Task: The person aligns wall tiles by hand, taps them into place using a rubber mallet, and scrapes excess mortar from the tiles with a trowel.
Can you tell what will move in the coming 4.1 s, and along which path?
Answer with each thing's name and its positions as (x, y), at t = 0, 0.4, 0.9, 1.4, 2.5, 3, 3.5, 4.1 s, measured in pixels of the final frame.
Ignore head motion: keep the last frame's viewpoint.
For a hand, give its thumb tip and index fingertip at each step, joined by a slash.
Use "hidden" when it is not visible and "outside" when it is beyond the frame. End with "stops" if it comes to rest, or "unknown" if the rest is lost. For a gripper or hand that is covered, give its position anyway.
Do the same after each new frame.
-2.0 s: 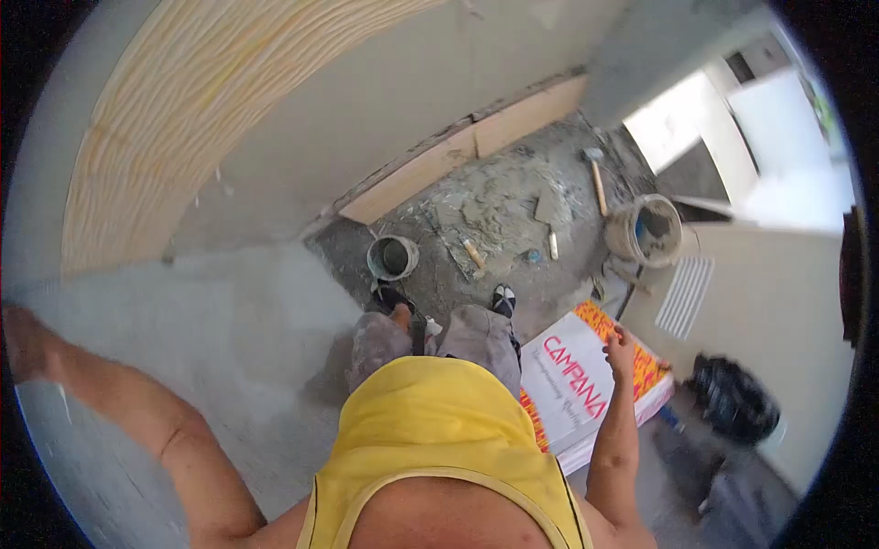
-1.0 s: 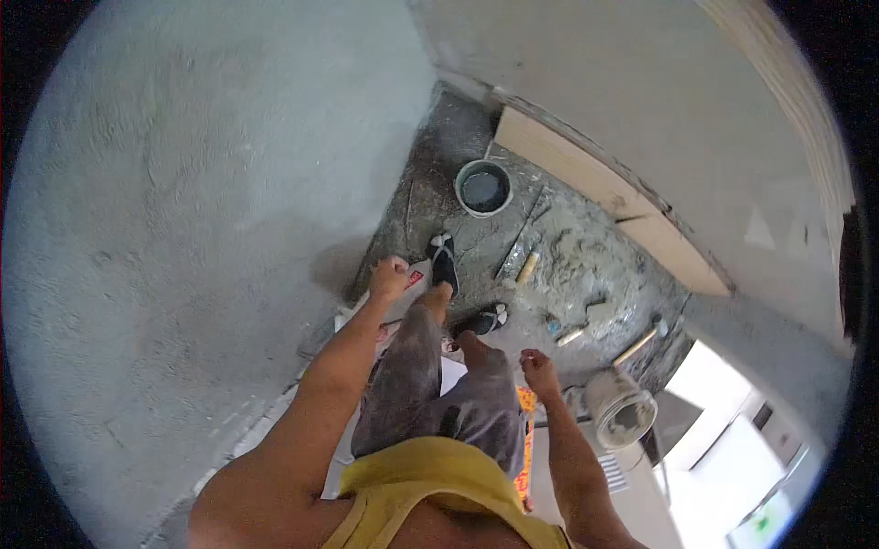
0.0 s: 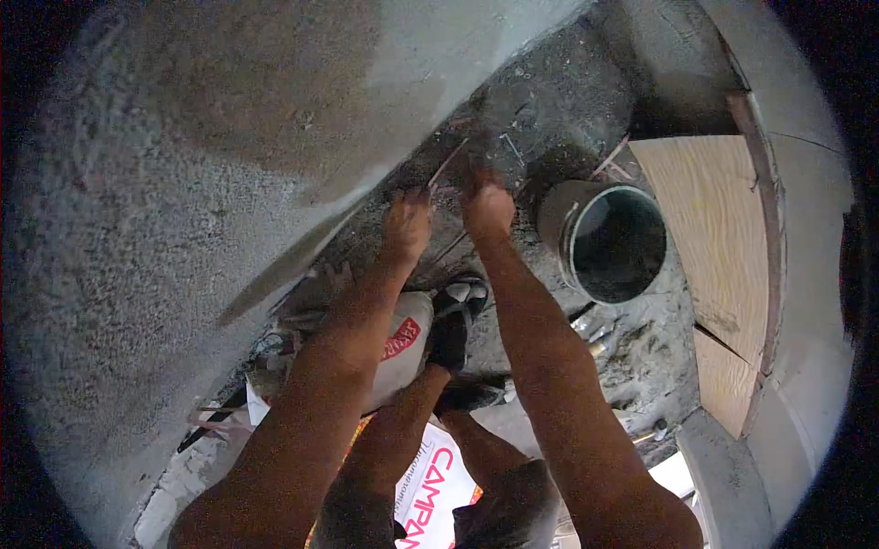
left hand: (427, 208)/(422, 193) (428, 201)/(424, 187) (427, 198)/(425, 184) (405, 488)/(379, 444) unknown
right hand: (465, 184)/(477, 169) (468, 171)/(475, 163) (476, 175)/(484, 156) (482, 462)/(487, 453) unknown

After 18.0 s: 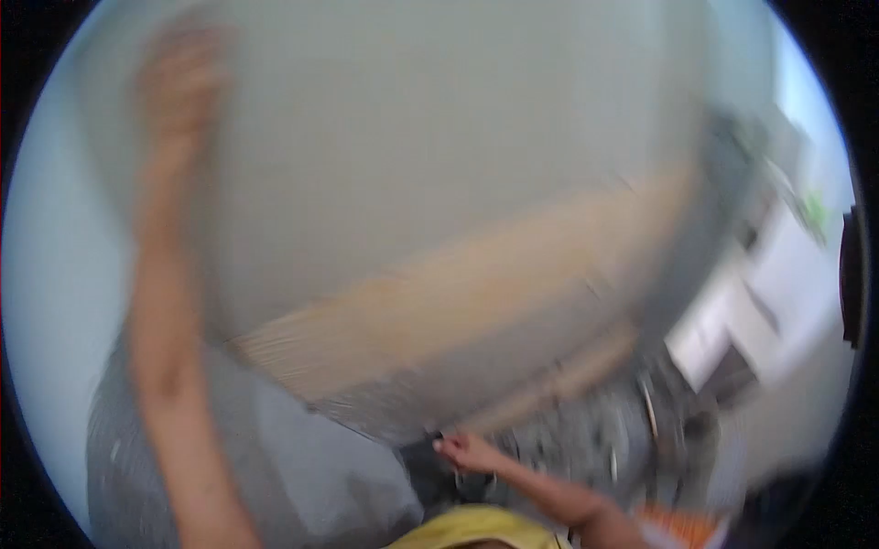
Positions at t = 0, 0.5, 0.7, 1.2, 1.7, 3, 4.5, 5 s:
rubber mallet with wooden handle: (650, 408) (650, 408) (650, 408) (650, 408) (650, 408) (653, 352) (241, 69) (247, 69)
left hand: (209, 49)/(205, 31) (259, 237)/(246, 219) (264, 337)/(246, 320) (557, 510)/(544, 504) (650, 429)/(640, 436) (676, 406)/(665, 391) (185, 234)/(117, 228) (186, 234)/(120, 226)
right hand: (436, 443)/(449, 458) (610, 509)/(614, 503) (630, 525)/(629, 526) (685, 467)/(687, 464) (679, 450)/(680, 450) (666, 376)/(661, 373) (200, 112)/(234, 87) (209, 118)/(242, 98)

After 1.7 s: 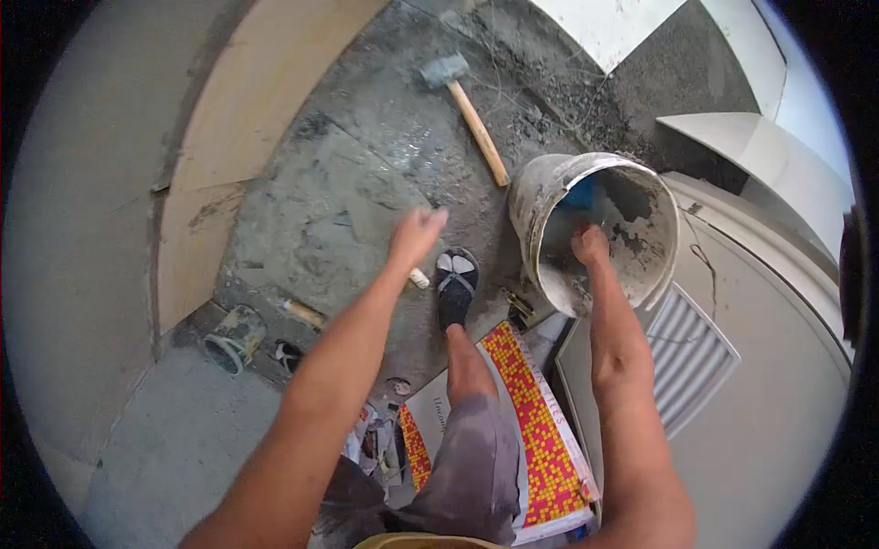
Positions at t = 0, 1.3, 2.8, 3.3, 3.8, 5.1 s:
rubber mallet with wooden handle: (468, 115) (40, 396) hidden hidden hidden hidden

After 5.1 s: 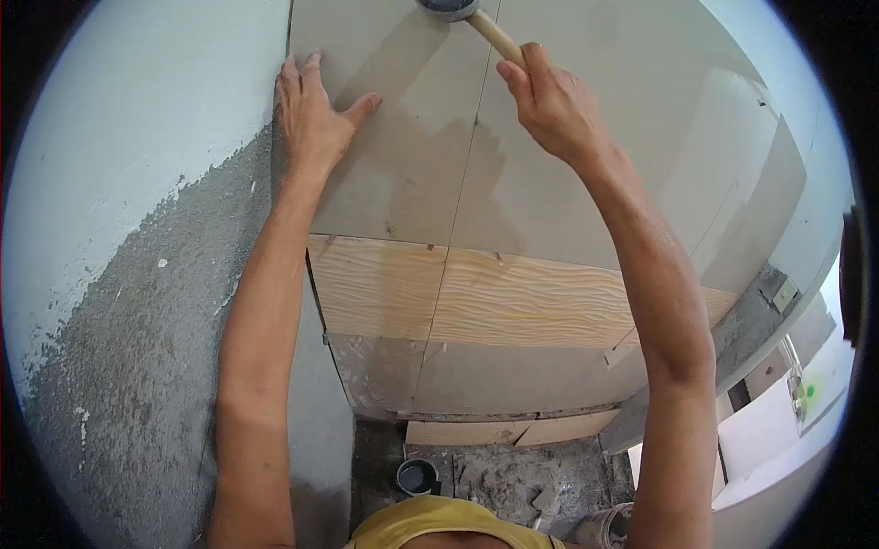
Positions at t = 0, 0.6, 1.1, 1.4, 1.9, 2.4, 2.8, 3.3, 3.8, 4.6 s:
rubber mallet with wooden handle: (483, 25) outside outside outside outside (457, 3) (458, 15) (460, 39) (501, 26) (555, 15)
left hand: (375, 99)/(315, 52) (372, 98)/(313, 52) (373, 98)/(314, 51) (371, 98)/(313, 52) (370, 98)/(312, 54) (372, 98)/(313, 54) (373, 97)/(316, 54) (369, 100)/(314, 56) (355, 95)/(308, 57) (314, 250)/(301, 233)
right hand: (503, 67)/(527, 71) (504, 19)/(526, 33) (495, 35)/(520, 46) (492, 35)/(516, 48) (488, 33)/(513, 44) (477, 42)/(501, 48) (477, 51)/(503, 57) (456, 56)/(479, 59) (479, 49)/(499, 50) (548, 36)/(580, 16)

